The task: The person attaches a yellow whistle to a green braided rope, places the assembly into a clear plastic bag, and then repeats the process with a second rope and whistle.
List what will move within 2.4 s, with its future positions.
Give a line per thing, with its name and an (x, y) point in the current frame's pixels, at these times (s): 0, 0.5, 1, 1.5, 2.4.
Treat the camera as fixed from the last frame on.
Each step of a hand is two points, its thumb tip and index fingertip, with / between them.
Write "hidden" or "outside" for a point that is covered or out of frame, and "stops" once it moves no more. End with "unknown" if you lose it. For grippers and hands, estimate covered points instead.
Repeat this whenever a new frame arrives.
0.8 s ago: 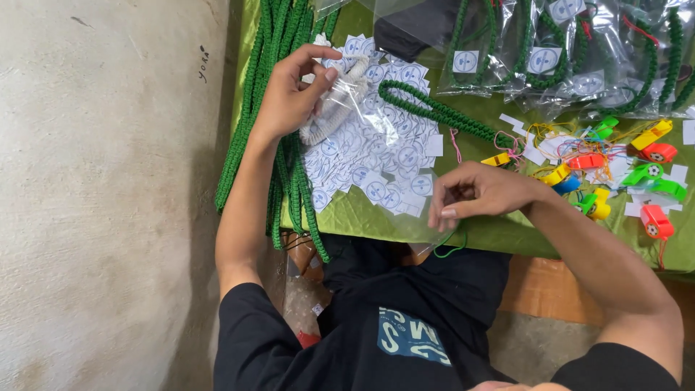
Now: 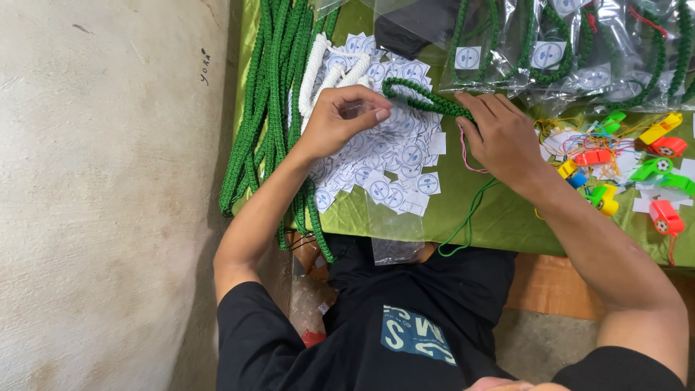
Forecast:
clear plastic bag: (392, 182) (364, 181) (360, 183) (356, 183) (350, 183)
green braided rope with yellow whistle: (440, 104) (466, 78) (463, 92) (461, 96) (456, 100)
left hand: (387, 113)/(390, 102) (398, 127)/(396, 84) (401, 137)/(401, 93) stops
right hand: (459, 115)/(458, 92) (506, 87)/(498, 66) (513, 92)/(493, 73) (512, 95)/(491, 76) (502, 97)/(480, 83)

